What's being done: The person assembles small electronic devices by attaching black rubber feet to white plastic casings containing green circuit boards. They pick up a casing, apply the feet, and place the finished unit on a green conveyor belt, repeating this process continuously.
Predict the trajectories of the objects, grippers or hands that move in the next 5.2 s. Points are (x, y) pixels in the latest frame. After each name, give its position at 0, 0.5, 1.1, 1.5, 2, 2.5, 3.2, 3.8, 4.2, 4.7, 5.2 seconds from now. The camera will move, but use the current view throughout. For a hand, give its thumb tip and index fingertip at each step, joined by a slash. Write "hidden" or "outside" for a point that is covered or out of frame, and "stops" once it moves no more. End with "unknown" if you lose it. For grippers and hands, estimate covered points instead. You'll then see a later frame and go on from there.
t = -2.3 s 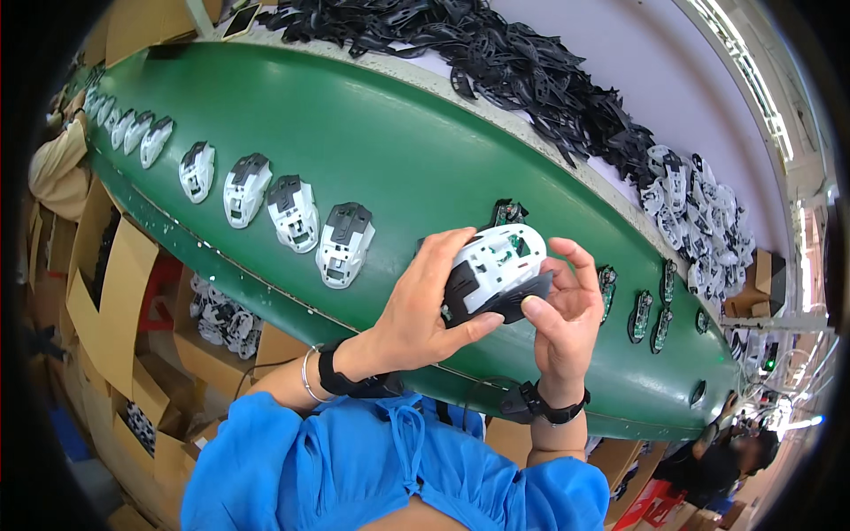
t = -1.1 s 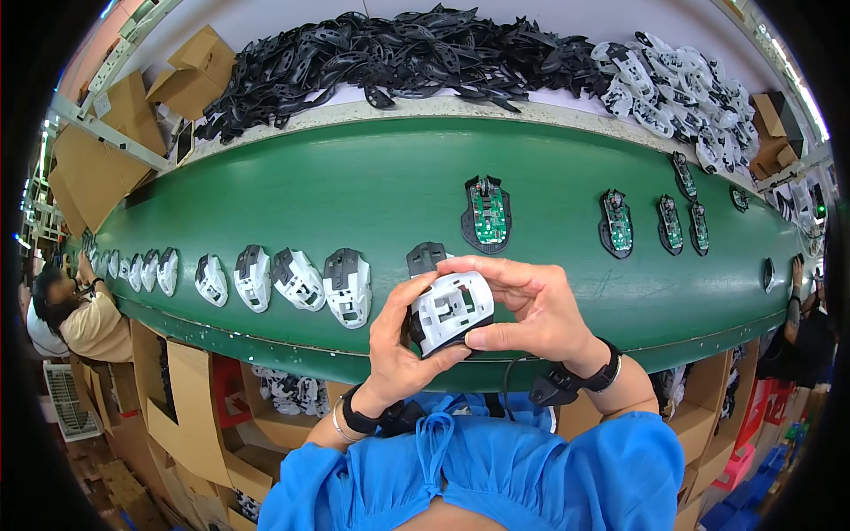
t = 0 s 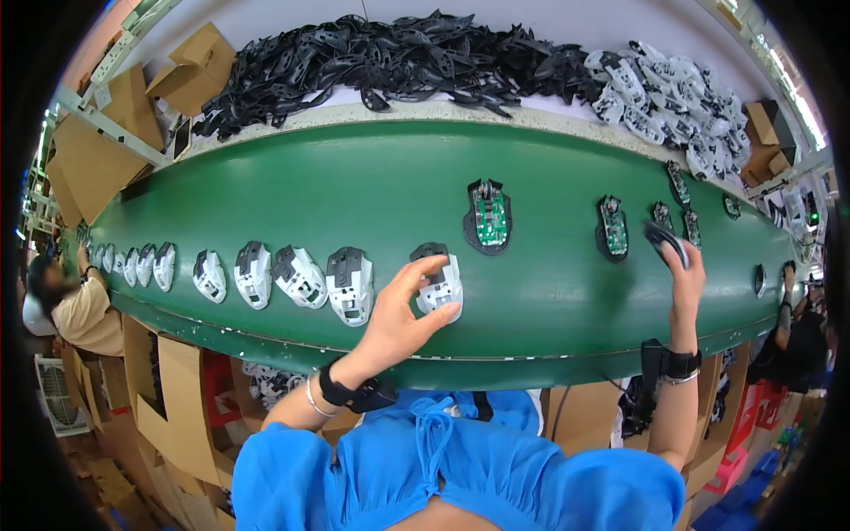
white and black mouse casing: (667, 244) (684, 268) (699, 292) stops
white and black mouse casing: (437, 281) (437, 281) (437, 281) (453, 265) (447, 239) (461, 232) (461, 220) (438, 285) (454, 281) (442, 301) (454, 283)
curved black side grip: hidden hidden hidden (518, 129) (446, 227) (436, 249) (429, 233) (409, 311) (414, 315) (418, 331) (435, 308)
left hand: (455, 315)/(443, 255) (440, 307)/(446, 258) (428, 286)/(399, 236) (435, 292)/(417, 234) (384, 225)/(392, 205) (367, 231)/(370, 200) (421, 282)/(358, 193) (402, 341)/(369, 246) (412, 343)/(378, 248) (405, 353)/(387, 263) (426, 339)/(408, 236)
right hand: (667, 247)/(677, 241) (634, 218)/(643, 195) (498, 107)/(502, 100) (531, 128)/(529, 127) (460, 238)/(456, 212) (445, 253)/(442, 225) (425, 252)/(436, 200) (394, 312)/(400, 190) (412, 317)/(396, 192) (432, 338)/(401, 219) (441, 302)/(438, 213)

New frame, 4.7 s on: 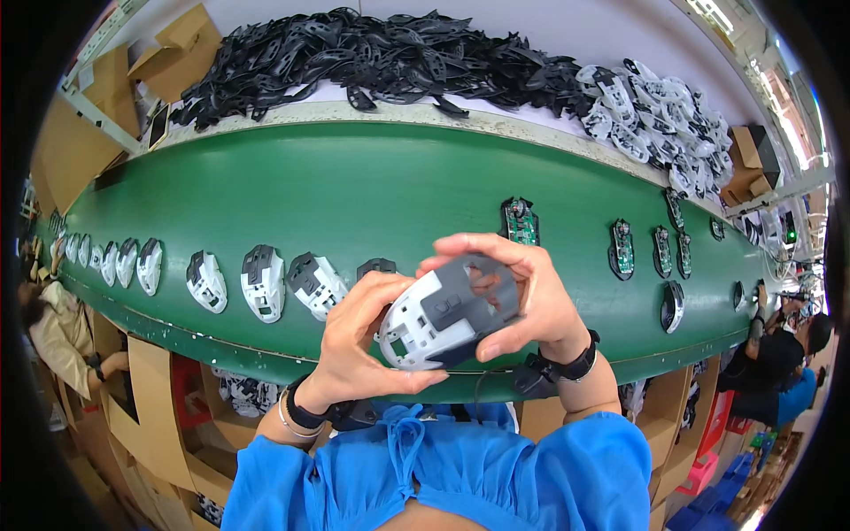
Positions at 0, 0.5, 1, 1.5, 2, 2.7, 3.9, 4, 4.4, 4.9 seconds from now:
white and black mouse casing: (446, 312) (466, 294) (456, 284) (402, 272) (458, 322) (402, 283) (452, 322) (451, 321) (444, 316) (450, 308)
curved black side grip: (460, 353) (470, 330) hidden hidden hidden hidden hidden hidden hidden hidden
curved black side grip: hidden hidden hidden hidden hidden (443, 138) (494, 358) (490, 358) (493, 358) (524, 346)
left hand: (439, 372)/(426, 287) (456, 357)/(440, 258) (426, 351)/(413, 247) (392, 261)/(420, 245) (468, 334)/(467, 306) (387, 293)/(413, 239) (433, 296)/(466, 296) (432, 300)/(466, 296) (423, 279)/(471, 293) (426, 282)/(467, 279)
right hand: (477, 361)/(442, 245) (482, 327)/(472, 238) (472, 328)/(468, 241) (414, 138)/(415, 122) (445, 79)/(457, 78) (457, 160)/(460, 149) (514, 375)/(500, 360) (513, 378)/(507, 367) (509, 387)/(521, 366) (515, 358)/(510, 325)

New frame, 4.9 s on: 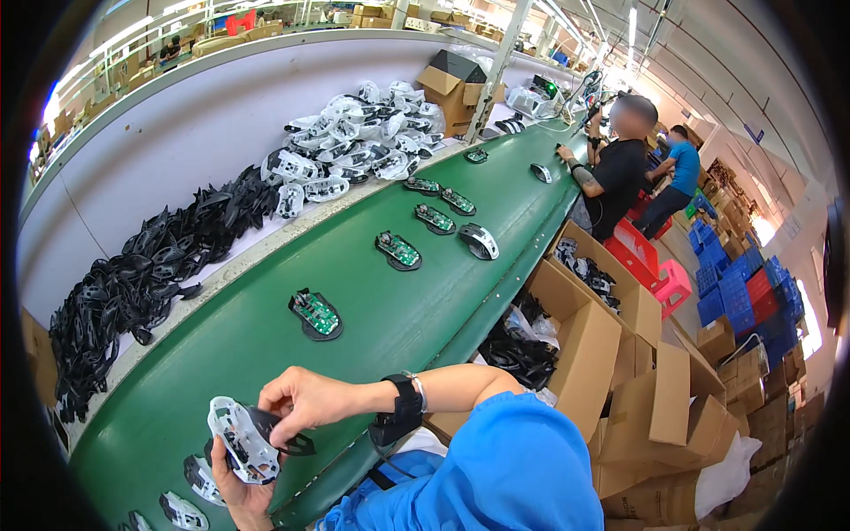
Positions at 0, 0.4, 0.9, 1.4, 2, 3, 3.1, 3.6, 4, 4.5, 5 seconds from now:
white and black mouse casing: (243, 439) (213, 416) (184, 440) (191, 445) (206, 428) (239, 434) (235, 425) (257, 415) (288, 393) (441, 272) (427, 281)
curved black side grip: (280, 433) (270, 372) (282, 405) (270, 378) (266, 394) (289, 444) (285, 435) (288, 418) (314, 397) hidden hidden
left hand: (211, 434)/(237, 413) (221, 421)/(226, 390) (223, 416)/(212, 377) (243, 419)/(209, 382) (276, 426)/(208, 385) (301, 448)/(237, 403) (303, 445)/(236, 401) (297, 445)/(283, 410) (306, 431)/(278, 384) (295, 437)/(256, 403) (271, 436)/(247, 403)
right hand: (277, 445)/(260, 426) (282, 351)/(272, 341) (278, 387)/(267, 369) (277, 385)/(265, 367) (269, 399)/(254, 360) (280, 434)/(238, 388) (275, 424)/(236, 377) (283, 412)/(262, 389) (320, 384)/(297, 361) (448, 283)/(454, 251) (245, 299)/(232, 282)

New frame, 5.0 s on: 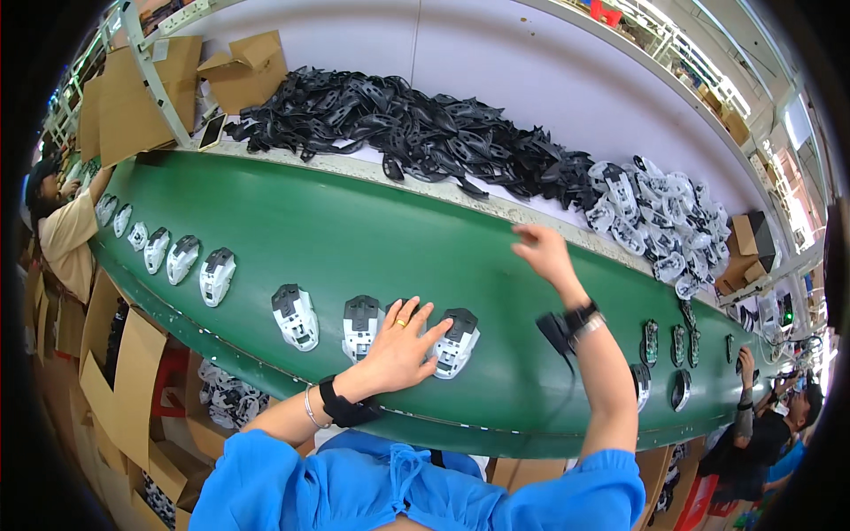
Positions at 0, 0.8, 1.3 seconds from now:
white and black mouse casing: (456, 342) (486, 355) (494, 371)
left hand: (433, 359)/(450, 322) (477, 382)/(485, 339) (486, 392)/(489, 354)
right hand: (519, 251)/(520, 228) (531, 328)/(530, 322) (535, 329)/(544, 327)

